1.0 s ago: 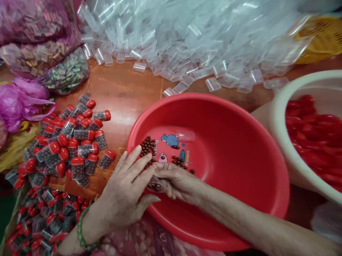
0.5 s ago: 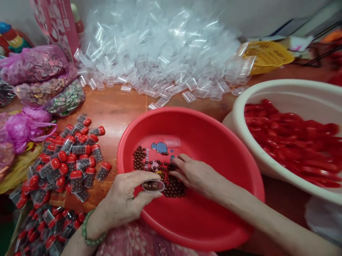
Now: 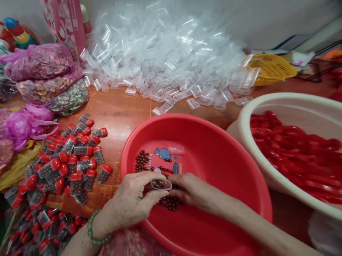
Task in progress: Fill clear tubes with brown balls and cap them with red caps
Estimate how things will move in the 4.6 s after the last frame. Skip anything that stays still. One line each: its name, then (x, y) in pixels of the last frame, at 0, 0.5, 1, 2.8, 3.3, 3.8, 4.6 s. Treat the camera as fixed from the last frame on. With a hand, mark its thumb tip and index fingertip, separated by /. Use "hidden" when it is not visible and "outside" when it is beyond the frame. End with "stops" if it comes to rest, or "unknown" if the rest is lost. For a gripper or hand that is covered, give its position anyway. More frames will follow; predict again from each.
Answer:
clear plastic tube: (160, 185) (161, 182) (159, 184) (159, 163) (157, 165) (167, 171) (145, 170)
left hand: (169, 192)/(172, 186) (167, 189)/(175, 186) (170, 194)/(175, 191) (170, 171)/(169, 168) (175, 179)/(169, 158) (187, 185)/(180, 168) (168, 174)/(165, 171)
right hand: (166, 189)/(171, 194) (173, 186)/(158, 179) (184, 194)/(166, 175) (298, 130)/(287, 122) unknown

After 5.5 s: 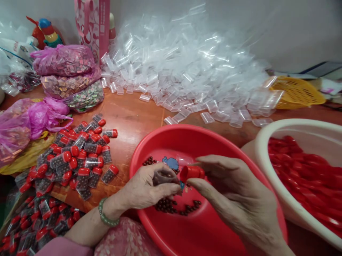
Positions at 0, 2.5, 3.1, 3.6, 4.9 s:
red cap: (191, 174) (115, 171) stops
clear plastic tube: (186, 161) (186, 161) (186, 161) (185, 159) (178, 186)
clear plastic tube: (170, 122) (170, 122) (162, 117) (153, 112) (172, 157)
left hand: (192, 190)/(176, 183) (150, 124)/(154, 120) (174, 127)/(175, 126) (160, 116)/(157, 121) (176, 165)/(183, 155)

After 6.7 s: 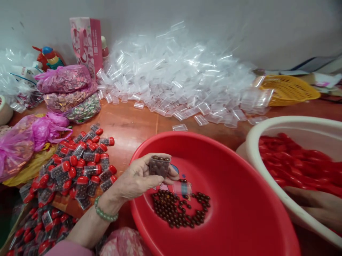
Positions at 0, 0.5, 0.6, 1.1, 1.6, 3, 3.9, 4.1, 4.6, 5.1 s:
clear plastic tube: (159, 166) (156, 168) (156, 169) (159, 188) (160, 198) (156, 212) (158, 226) (158, 227) (161, 228) (159, 225)
red cap: hidden hidden hidden (223, 196) (211, 196) hidden (181, 223) (182, 223) (193, 228) (200, 231)
left hand: (169, 182)/(171, 161) (166, 186)/(171, 164) (167, 183)/(171, 169) (177, 202)/(176, 194) (194, 219)/(178, 201) (181, 230)/(171, 207) outside outside outside/(178, 248) (176, 249)/(183, 239)

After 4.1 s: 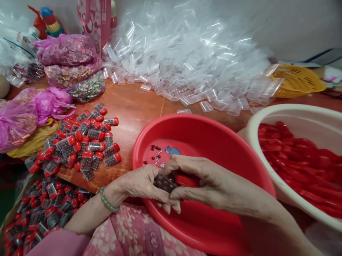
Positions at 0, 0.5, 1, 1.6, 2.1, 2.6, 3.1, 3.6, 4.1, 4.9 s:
clear plastic tube: (166, 183) (167, 185) (166, 182) (173, 177) (167, 162) (163, 156) (162, 156) (170, 164) (173, 167) (173, 166)
red cap: (187, 181) (197, 184) (204, 185) (210, 168) (186, 162) (198, 159) (178, 157) (196, 148) (188, 158) (178, 156)
left hand: (188, 207)/(180, 208) (187, 208)/(180, 201) (182, 197)/(186, 194) (191, 189)/(197, 186) (193, 169)/(180, 166) (180, 156)/(175, 157) (180, 155)/(174, 157) (188, 175)/(191, 170) (196, 178)/(189, 180) (187, 171)/(182, 174)
right hand: (168, 194)/(168, 185) (176, 197)/(180, 191) (181, 193)/(182, 190) (202, 169)/(190, 166) (189, 149)/(183, 146) (185, 160)/(187, 142) (179, 163)/(170, 144) (194, 151)/(197, 139) (189, 162)/(186, 153) (182, 162)/(175, 157)

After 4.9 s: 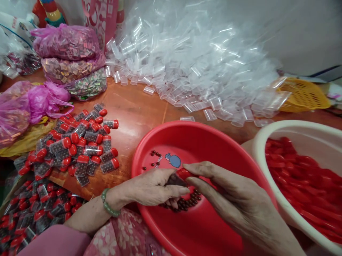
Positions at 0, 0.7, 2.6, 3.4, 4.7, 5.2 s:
red plastic basin: (205, 192) (205, 192) (205, 192) (205, 192) (209, 176) (208, 158)
clear plastic tube: (176, 182) (169, 171) (156, 191) hidden (91, 159) (91, 159)
clear plastic tube: hidden hidden hidden (179, 176) (166, 169) (183, 165)
red cap: (184, 174) (177, 165) hidden (103, 147) (101, 156) (101, 156)
left hand: (193, 191)/(186, 193) (194, 177)/(179, 192) (163, 160)/(164, 176) (103, 152)/(99, 146) (150, 172)/(151, 144) (151, 167)/(150, 136)
right hand: (188, 180)/(181, 175) (163, 189)/(174, 157) (160, 192)/(154, 167) (183, 180)/(179, 175) (165, 167)/(167, 165) (186, 165)/(189, 164)

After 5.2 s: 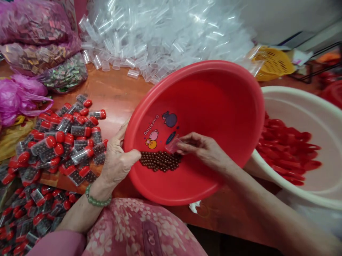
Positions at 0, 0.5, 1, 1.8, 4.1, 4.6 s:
red plastic basin: (193, 133) (182, 132) (178, 137) (199, 167) stops
clear plastic tube: (173, 145) (158, 164) (150, 159) (167, 155) (186, 172) (183, 179)
left hand: (141, 152)/(136, 121) (145, 141)/(145, 118) (128, 141)/(123, 121) (178, 161)/(187, 149) (202, 183)/(202, 175) (205, 194)/(202, 182)
right hand: (175, 145)/(178, 144) (155, 163)/(158, 165) (148, 155)/(145, 156) (175, 149)/(167, 161) unknown

